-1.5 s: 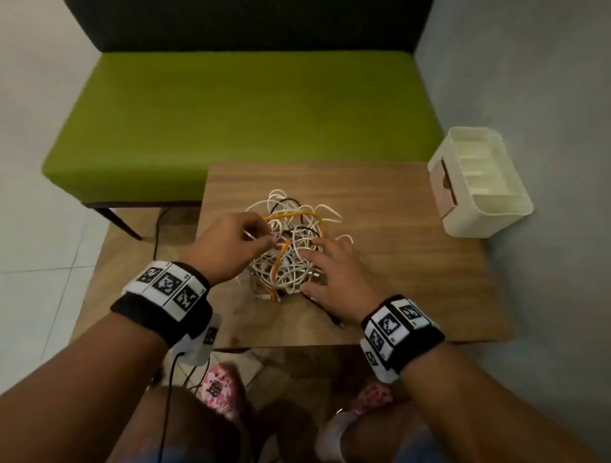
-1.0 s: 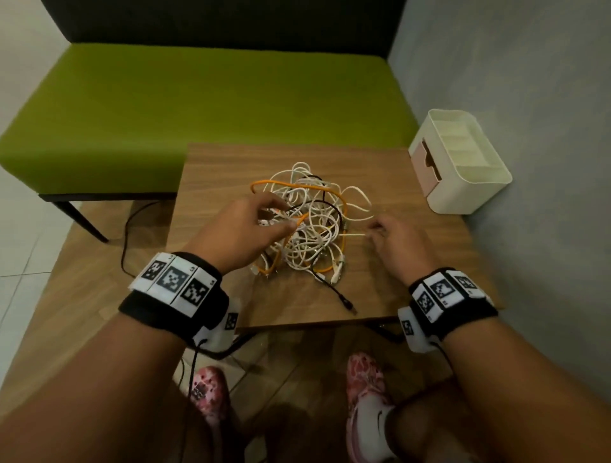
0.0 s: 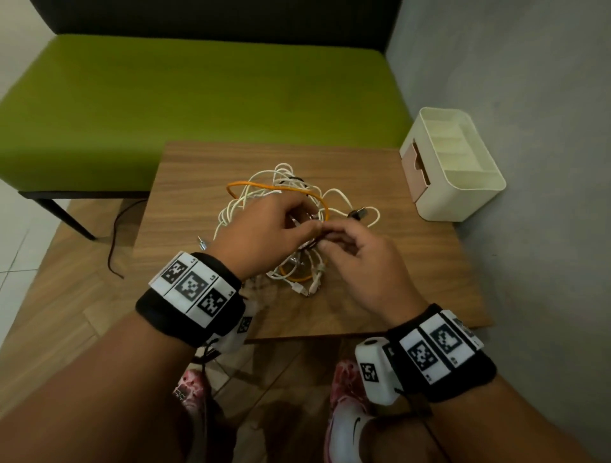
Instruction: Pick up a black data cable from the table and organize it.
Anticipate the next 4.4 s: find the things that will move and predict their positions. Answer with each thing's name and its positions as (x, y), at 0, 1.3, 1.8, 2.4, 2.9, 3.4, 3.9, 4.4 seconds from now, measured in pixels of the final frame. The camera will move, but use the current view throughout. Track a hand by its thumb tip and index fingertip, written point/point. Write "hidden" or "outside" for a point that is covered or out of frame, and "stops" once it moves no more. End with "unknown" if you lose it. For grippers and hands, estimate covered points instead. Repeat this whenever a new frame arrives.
black data cable: (320, 236) (334, 188) (363, 184) (302, 201) (319, 169) (302, 156) (294, 176) (286, 141)
tangled bunch of white cables: (291, 224) (312, 234) (311, 225) stops
left hand: (320, 220)/(319, 215) (319, 161)/(327, 179) (358, 196)/(348, 213) (279, 153)/(281, 165) (312, 157)/(308, 184) (292, 155)/(292, 180) (309, 183)/(307, 193) (267, 132)/(270, 162)
right hand: (321, 243)/(316, 223) (370, 191)/(378, 177) (362, 196)/(367, 189) (340, 190)/(337, 195) (321, 188)/(323, 203) (319, 179)/(311, 185) (311, 180)/(307, 180) (320, 178)/(312, 191)

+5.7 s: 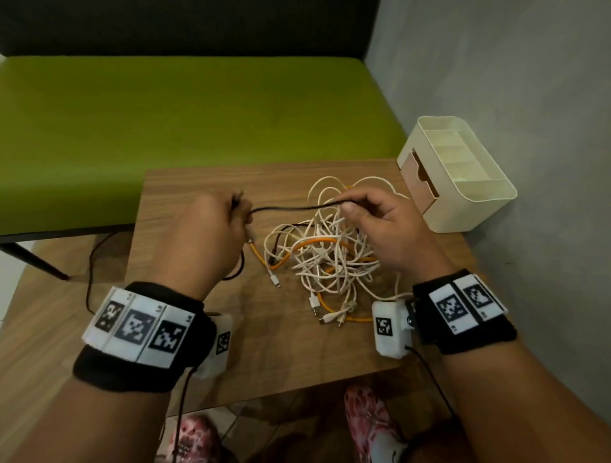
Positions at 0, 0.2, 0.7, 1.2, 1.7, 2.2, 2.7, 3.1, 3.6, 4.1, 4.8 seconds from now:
black data cable: (291, 208) (298, 249) (328, 200) (291, 192) (314, 214) (285, 174) (294, 203) (268, 191) (285, 203) (238, 209) (292, 184)
tangled bunch of white cables: (332, 253) (332, 253) (329, 267) (337, 246) (335, 251) (343, 244) (335, 249) (338, 261) (342, 253) (338, 254) (353, 240)
left hand: (244, 200)/(248, 222) (281, 191)/(282, 188) (315, 192)/(309, 214) (244, 202)/(251, 225) (312, 219)/(312, 227) (203, 128)/(225, 154) (260, 203)/(263, 222) (319, 217)/(325, 211) (256, 158)/(257, 187) (322, 217)/(319, 222) (255, 174)/(268, 191)
right hand: (344, 206)/(335, 201) (324, 218)/(321, 222) (325, 207)/(324, 214) (347, 209)/(342, 205) (322, 213)/(313, 211) (345, 223)/(353, 198) (345, 207)/(344, 211) (325, 207)/(315, 203) (346, 217)/(345, 224) (324, 215)/(321, 217) (363, 186)/(357, 182)

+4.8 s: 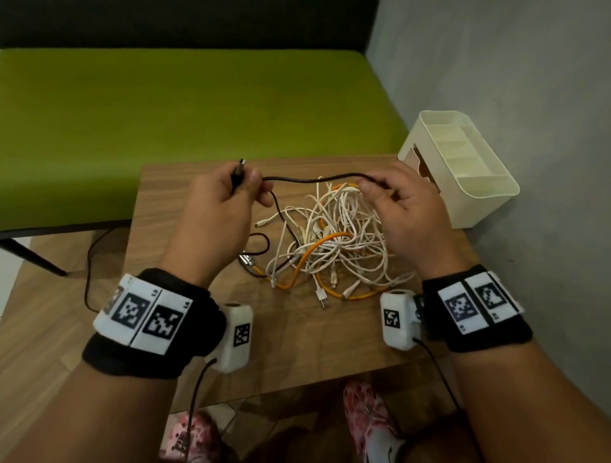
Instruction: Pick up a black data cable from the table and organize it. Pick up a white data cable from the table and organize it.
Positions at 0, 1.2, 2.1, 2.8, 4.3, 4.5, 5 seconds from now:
black data cable: (291, 179) (304, 395) (302, 361) (266, 320) (291, 311) (248, 323) (317, 241)
white data cable: hidden hidden hidden hidden (270, 171) (310, 255) (338, 241)
tangled bunch of white cables: (342, 239) (342, 239) (342, 239) (348, 221) (355, 217) (339, 219) (346, 214)
left hand: (253, 169)/(267, 187) (345, 253)/(360, 279) (284, 245)/(308, 261) (273, 212)/(306, 233) (274, 181)/(284, 195) (275, 202)/(283, 219) (343, 252)/(328, 271)
right hand: (364, 182)/(358, 177) (303, 392)/(299, 392) (323, 310)/(318, 306) (325, 258)/(340, 258) (319, 254)/(317, 243) (326, 234)/(334, 243) (348, 240)/(350, 229)

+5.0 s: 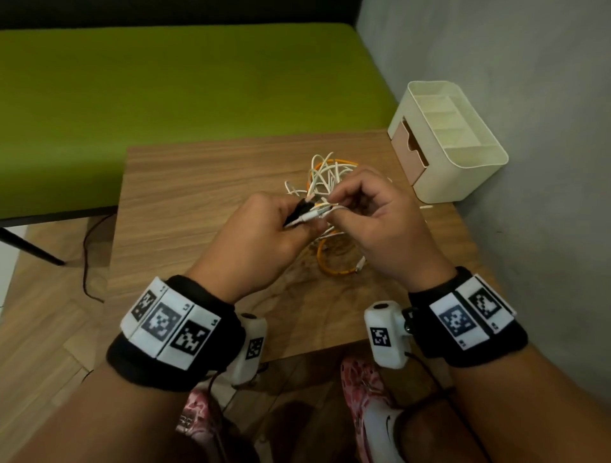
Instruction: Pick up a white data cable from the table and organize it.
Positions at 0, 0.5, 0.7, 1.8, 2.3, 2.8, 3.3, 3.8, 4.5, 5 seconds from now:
black data cable: (298, 211) (227, 280) (236, 195) (219, 192) (255, 280) (209, 176) (289, 207) (249, 288) (296, 214) (227, 283)
white data cable: (320, 211) (288, 192) (285, 221) (287, 246) (289, 185) (269, 248) (315, 199) (287, 190) (307, 206) (273, 221)
tangled bunch of white cables: (329, 186) (343, 194) (331, 195) (343, 198) (332, 202) (332, 210) (324, 230) (328, 210) (317, 237) (307, 224)
left hand: (325, 222)/(310, 241) (265, 191)/(256, 210) (264, 199)/(255, 210) (238, 188)/(242, 189) (271, 175)/(273, 202) (226, 174)/(227, 185) (309, 211)/(316, 222) (256, 182)/(255, 199) (304, 214)/(303, 221) (272, 187)/(276, 215)
right hand: (330, 210)/(331, 199) (322, 208)/(316, 213) (318, 207)/(314, 211) (306, 218)/(315, 227) (300, 214)/(301, 221) (325, 202)/(322, 205) (316, 197)/(314, 198) (326, 203)/(328, 213) (310, 216)/(312, 221) (322, 214)/(328, 187)

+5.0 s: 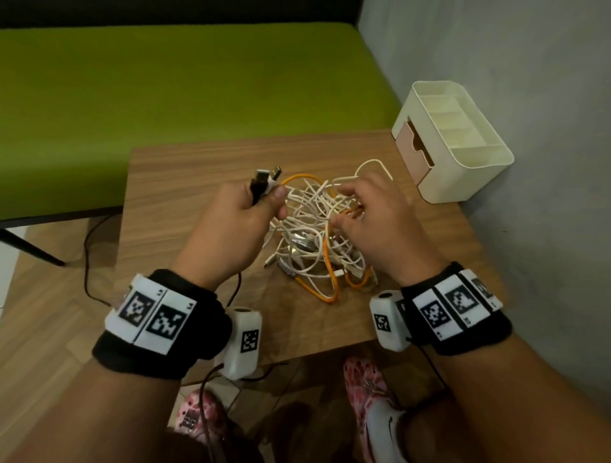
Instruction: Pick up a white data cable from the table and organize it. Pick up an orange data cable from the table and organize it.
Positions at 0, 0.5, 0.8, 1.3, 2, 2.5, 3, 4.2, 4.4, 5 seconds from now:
black data cable: (238, 284) (262, 281) (222, 207) (276, 192) (287, 214) (243, 307) (284, 320) (243, 309) (249, 307) (267, 318)
white data cable: (282, 221) (296, 191) (282, 212) (281, 267) (326, 234) (323, 352) (305, 330) (295, 327) (299, 328) (315, 317)
orange data cable: (327, 256) (327, 256) (327, 256) (327, 256) (327, 256) (327, 256) (327, 256) (278, 224) (275, 224) (313, 236)
tangled bunch of white cables: (315, 224) (319, 223) (331, 224) (331, 229) (350, 231) stops
left hand: (282, 188)/(286, 216) (256, 167)/(250, 196) (238, 210)/(240, 233) (294, 187)/(300, 209) (306, 220)/(306, 247) (284, 195)/(295, 218) (270, 197)/(308, 207) (251, 211)/(271, 228) (255, 207)/(272, 220) (293, 189)/(314, 211)
right hand: (330, 214)/(336, 187) (322, 207)/(322, 215) (340, 196)/(335, 202) (334, 206)/(331, 206) (351, 243)/(320, 230) (363, 319)/(362, 318) (292, 301)/(282, 287) (320, 277)/(307, 271) (310, 269)/(302, 260) (310, 228)/(313, 217)

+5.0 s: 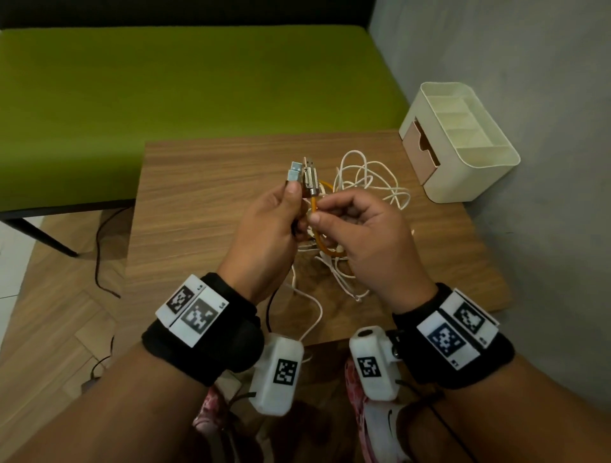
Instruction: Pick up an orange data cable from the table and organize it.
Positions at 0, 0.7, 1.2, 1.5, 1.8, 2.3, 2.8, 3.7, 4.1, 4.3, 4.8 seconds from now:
black data cable: (270, 305) (289, 276) (263, 296) (280, 286) (219, 280) (298, 207) (237, 278) (249, 272) (241, 276) (256, 274) (255, 192)
white data cable: (317, 305) (324, 298) (316, 305) (328, 306) (283, 302) (301, 310) (298, 306) (297, 300) (295, 303) (301, 302) (279, 298)
orange data cable: (317, 224) (307, 206) (316, 239) (322, 244) (298, 190) (312, 215) (303, 211) (305, 206) (287, 220) (304, 214) (297, 203)
tangled bunch of white cables: (353, 196) (353, 196) (353, 196) (353, 196) (353, 196) (339, 233) (342, 229) (347, 225) (337, 229) stops
left hand: (299, 181)/(319, 204) (264, 156)/(286, 176) (336, 211)/(327, 214) (328, 202)/(320, 211) (260, 196)/(270, 210) (306, 218)/(313, 229) (260, 177)/(263, 202) (251, 159)/(256, 167) (269, 176)/(277, 197) (263, 168)/(275, 189) (274, 189)/(288, 165)
right hand: (314, 219)/(318, 208) (326, 225)/(324, 235) (340, 206)/(336, 210) (343, 208)/(340, 221) (358, 195)/(353, 201) (325, 218)/(323, 216) (327, 203)/(323, 208) (308, 246)/(315, 195) (325, 203)/(324, 184) (316, 216)/(312, 222) (316, 218)/(318, 219)

